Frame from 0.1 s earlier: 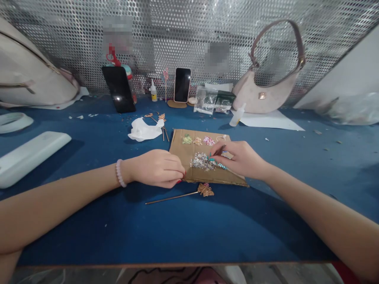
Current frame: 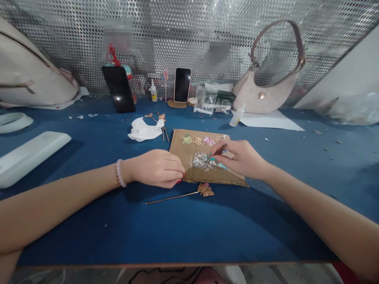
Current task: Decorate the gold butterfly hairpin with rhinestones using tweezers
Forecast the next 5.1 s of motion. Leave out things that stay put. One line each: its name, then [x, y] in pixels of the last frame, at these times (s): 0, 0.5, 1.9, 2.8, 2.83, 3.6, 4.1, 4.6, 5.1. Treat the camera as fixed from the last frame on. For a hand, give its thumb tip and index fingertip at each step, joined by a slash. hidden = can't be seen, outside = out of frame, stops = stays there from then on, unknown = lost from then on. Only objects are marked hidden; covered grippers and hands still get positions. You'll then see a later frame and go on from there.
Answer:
metal tweezers: [217, 151] [217, 150] [216, 152] [216, 151] [216, 151] [217, 150] [217, 136] [210, 133] [215, 146]
right hand: [211, 157]/[212, 158] [213, 156]/[212, 157] [211, 156]/[211, 157] [211, 156]/[211, 157] [211, 156]/[211, 157] [213, 153]/[213, 156] [215, 137]/[216, 140] [208, 134]/[209, 135] [211, 151]/[210, 153]

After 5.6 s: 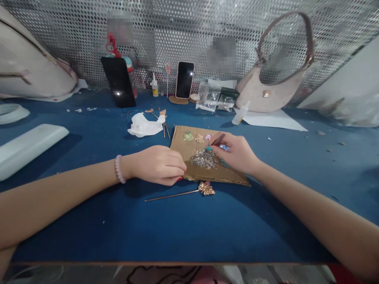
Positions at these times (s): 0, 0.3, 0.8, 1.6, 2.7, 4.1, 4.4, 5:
metal tweezers: [215, 143] [215, 142] [216, 142] [216, 131] [215, 143] [213, 132] stops
right hand: [210, 146]/[209, 149] [210, 146]/[209, 148] [211, 144]/[211, 146] [212, 133]/[213, 132] [210, 146]/[209, 148] [210, 134]/[211, 133] [210, 134]/[211, 134] [212, 136]/[212, 137]

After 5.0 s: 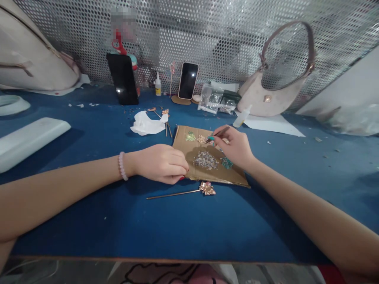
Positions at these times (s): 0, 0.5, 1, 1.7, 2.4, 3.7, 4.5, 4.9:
metal tweezers: [217, 135] [214, 136] [213, 136] [213, 136] [233, 140] [226, 142] stops
right hand: [214, 137]/[214, 138] [213, 137]/[212, 139] [212, 137]/[211, 139] [212, 137]/[211, 139] [229, 144]/[230, 146] [226, 145]/[221, 144] stops

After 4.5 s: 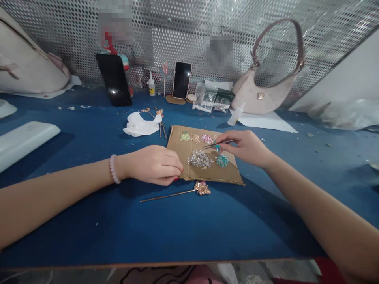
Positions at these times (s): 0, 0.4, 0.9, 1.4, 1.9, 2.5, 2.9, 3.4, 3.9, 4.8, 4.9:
metal tweezers: [218, 144] [219, 143] [218, 143] [219, 144] [218, 144] [218, 144] [218, 144] [218, 142] [235, 133] [214, 137] [214, 137]
right hand: [219, 145]/[214, 145] [220, 143]/[215, 144] [219, 144]/[215, 145] [218, 144]/[214, 144] [218, 144]/[214, 145] [218, 144]/[214, 145] [216, 143]/[214, 144] [219, 142]/[217, 143] [231, 128]/[232, 131] [210, 145]/[206, 142] [210, 144]/[206, 142]

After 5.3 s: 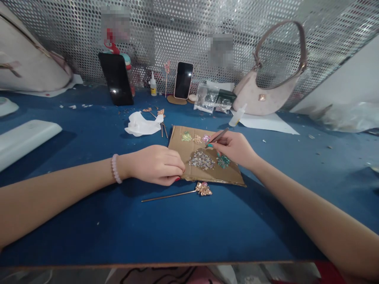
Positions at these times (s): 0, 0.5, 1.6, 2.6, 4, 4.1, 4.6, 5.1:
metal tweezers: [216, 138] [216, 138] [232, 138] [224, 150] stops
right hand: [210, 145]/[209, 144] [211, 145]/[210, 143] [224, 145]/[224, 145] [220, 158]/[219, 159] [220, 161]/[216, 162] stops

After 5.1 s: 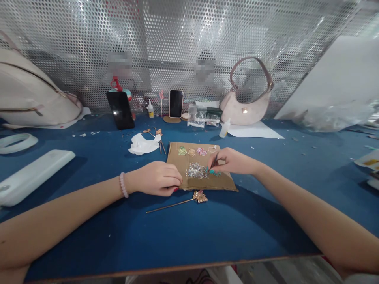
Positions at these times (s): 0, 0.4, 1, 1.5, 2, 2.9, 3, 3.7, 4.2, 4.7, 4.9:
metal tweezers: [213, 161] [213, 161] [213, 161] [218, 156] [221, 154] [215, 162] stops
right hand: [211, 170]/[210, 172] [211, 170]/[209, 172] [210, 171]/[209, 172] [214, 164]/[215, 166] [218, 162]/[217, 162] [213, 170]/[212, 172] stops

